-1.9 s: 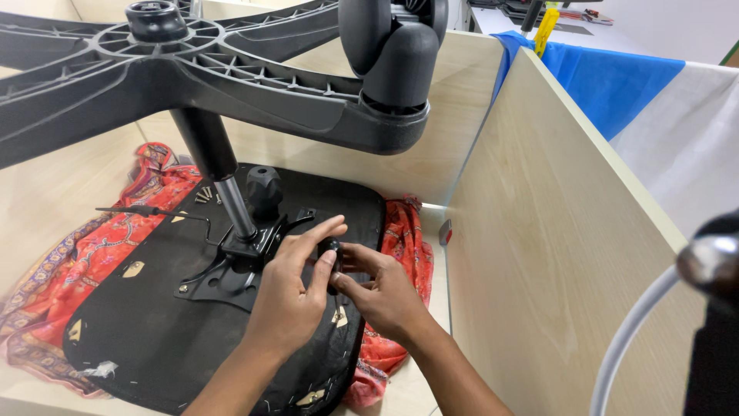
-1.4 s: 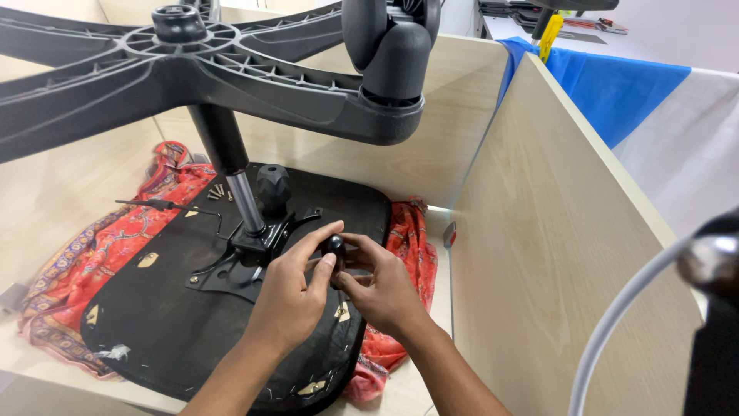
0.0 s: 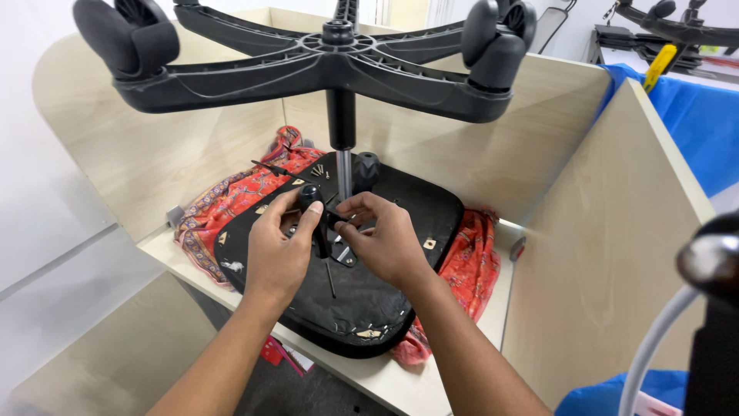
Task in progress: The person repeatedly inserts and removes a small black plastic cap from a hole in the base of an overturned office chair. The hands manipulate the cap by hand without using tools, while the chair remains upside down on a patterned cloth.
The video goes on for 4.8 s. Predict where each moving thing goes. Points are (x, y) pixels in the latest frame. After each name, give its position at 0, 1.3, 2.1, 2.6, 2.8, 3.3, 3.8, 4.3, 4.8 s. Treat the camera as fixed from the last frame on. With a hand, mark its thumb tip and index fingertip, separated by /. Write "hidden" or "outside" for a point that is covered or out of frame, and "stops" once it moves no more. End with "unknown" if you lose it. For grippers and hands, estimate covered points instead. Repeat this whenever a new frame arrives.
black-handled screwdriver: (319, 229) (296, 226) (302, 228) (307, 220) (309, 221) (305, 215) (306, 199) (304, 196) (304, 191)
small metal screw: hidden hidden hidden hidden hidden (379, 200) (335, 192) (331, 189) (351, 197)
left hand: (317, 207)/(313, 196) (307, 199)/(306, 200) (318, 207)/(315, 214) (323, 196)/(322, 202) (326, 199)/(324, 205) (321, 195)/(319, 199) (320, 185)/(317, 189) (320, 184)/(317, 187) (319, 179)/(318, 183)
right hand: (337, 227)/(343, 209) (358, 236)/(361, 232) (366, 250)/(367, 236) (374, 228)/(370, 218) (382, 226)/(381, 216) (375, 203)/(377, 198) (326, 198)/(329, 191) (324, 193)/(331, 188) (323, 196)/(331, 195)

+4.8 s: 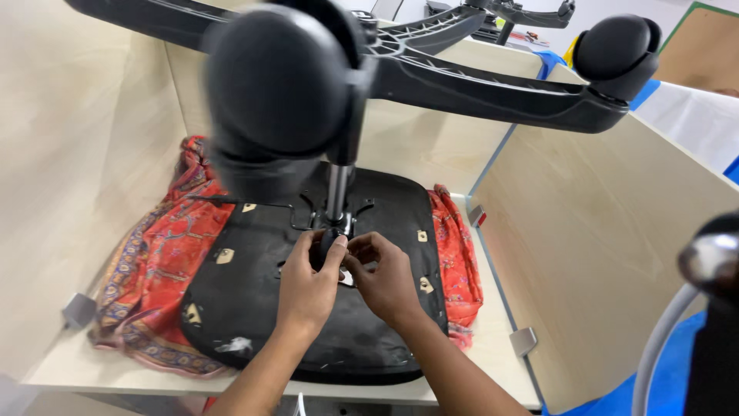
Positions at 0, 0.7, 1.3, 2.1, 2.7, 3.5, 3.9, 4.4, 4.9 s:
black-handled screwdriver: (324, 252) (319, 251) (326, 245) (326, 247) (317, 290) (360, 236) (401, 224) (398, 221) (394, 225)
small metal screw: (369, 250) (387, 252) (386, 276) (386, 285) (385, 288) (387, 284) stops
left hand: (341, 240)/(337, 241) (335, 231)/(333, 227) (327, 179)/(327, 211) (310, 162)/(320, 207) (293, 225)/(321, 252) (367, 224)/(362, 205) (342, 198)/(354, 192) (358, 211)/(378, 203) (366, 216)/(385, 207)
right hand: (343, 254)/(349, 250) (393, 249)/(394, 241) (391, 276)/(389, 267) (391, 285)/(385, 277) (383, 285)/(388, 283) (355, 246)/(359, 215) (390, 223)/(411, 204) (389, 223)/(403, 208) (390, 227)/(396, 209)

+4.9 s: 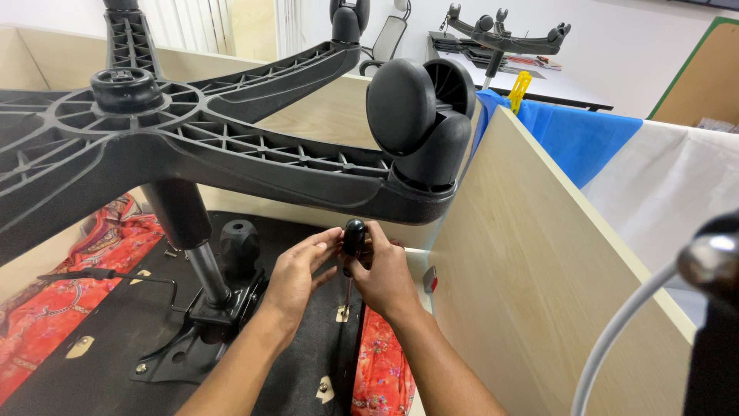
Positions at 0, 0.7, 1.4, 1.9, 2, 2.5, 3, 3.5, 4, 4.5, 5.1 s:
black-handled screwdriver: (351, 252) (355, 259) (352, 260) (356, 263) (351, 261) (355, 260) (355, 261) (350, 269) stops
left hand: (319, 244)/(340, 232) (367, 246)/(349, 231) (364, 248)/(356, 218) (363, 247)/(356, 225) (357, 245)/(352, 222) (365, 246)/(360, 224) (364, 252)/(356, 231) (364, 258)/(350, 236) (356, 261)/(349, 239) (370, 267)/(358, 241) (355, 258)/(351, 237)
right hand: (346, 254)/(353, 234) (350, 266)/(355, 240) (353, 256)/(352, 241) (348, 262)/(351, 239) (352, 264)/(352, 236) (355, 258)/(357, 239) (355, 260)/(360, 241) (354, 271)/(353, 240) (349, 267)/(351, 235) (356, 200)/(355, 193) (377, 170)/(365, 177)

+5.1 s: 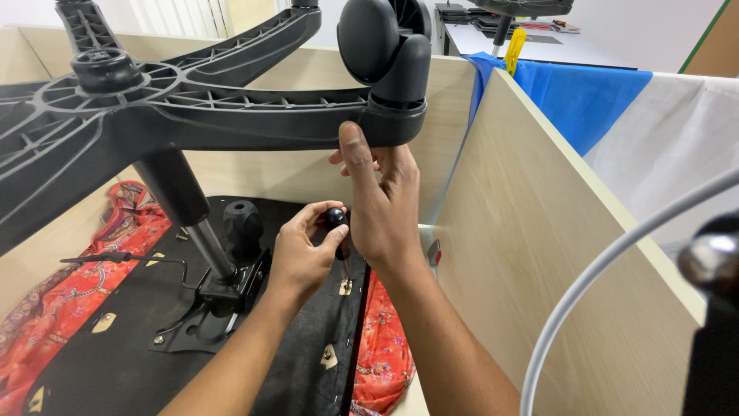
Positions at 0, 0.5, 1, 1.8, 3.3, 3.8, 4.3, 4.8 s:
left hand: (346, 227)/(342, 208) (345, 225)/(341, 200) (355, 225)/(348, 203) (354, 225)/(347, 201) (358, 233)/(350, 214) (354, 226)/(341, 211) (354, 219)/(351, 201) (354, 220)/(352, 195)
right hand: (347, 130)/(341, 141) (345, 243)/(339, 218) (343, 239)/(355, 224) (344, 234)/(351, 218) (341, 245)/(347, 220) (342, 239)/(339, 218) (343, 233)/(337, 211) (346, 236)/(348, 211)

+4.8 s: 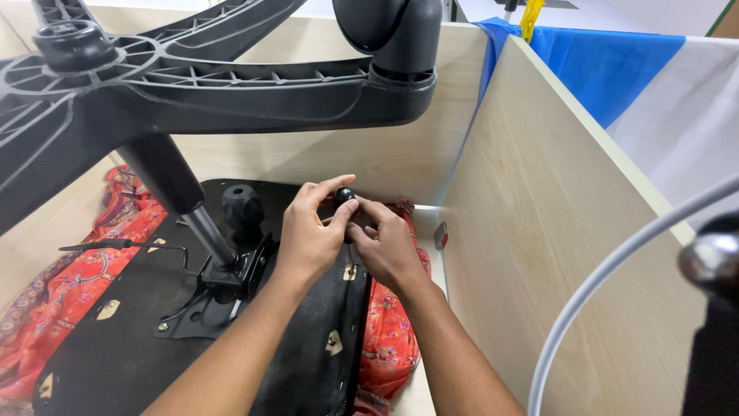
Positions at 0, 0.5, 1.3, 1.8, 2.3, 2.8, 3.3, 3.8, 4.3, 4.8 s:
right hand: (346, 220)/(348, 194) (350, 219)/(353, 202) (343, 217)/(348, 190) (339, 218)/(340, 203) (341, 224)/(346, 198) (342, 217)/(340, 197) (341, 217)/(342, 199) (340, 221)/(342, 197) (340, 217)/(342, 195) (336, 221)/(334, 203)

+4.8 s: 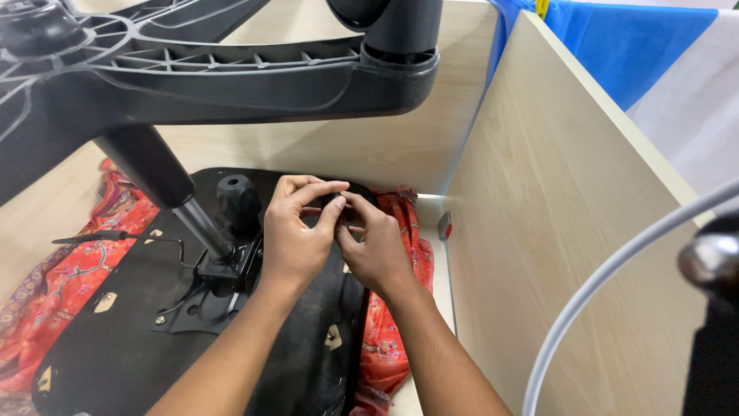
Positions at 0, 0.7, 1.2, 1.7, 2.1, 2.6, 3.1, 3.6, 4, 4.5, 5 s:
left hand: (342, 200)/(344, 183) (350, 210)/(334, 183) (351, 208)/(341, 187) (355, 207)/(352, 190) (346, 201)/(357, 180) (340, 199)/(345, 174) (340, 204)/(340, 172) (349, 211)/(353, 180) (349, 211)/(344, 194) (356, 215)/(354, 190) (351, 209)/(344, 187)
right hand: (335, 216)/(334, 196) (335, 227)/(335, 198) (337, 227)/(340, 212) (339, 229)/(343, 217) (340, 221)/(340, 204) (340, 221)/(343, 193) (342, 224)/(343, 194) (340, 216)/(340, 196) (335, 224)/(344, 203) stops

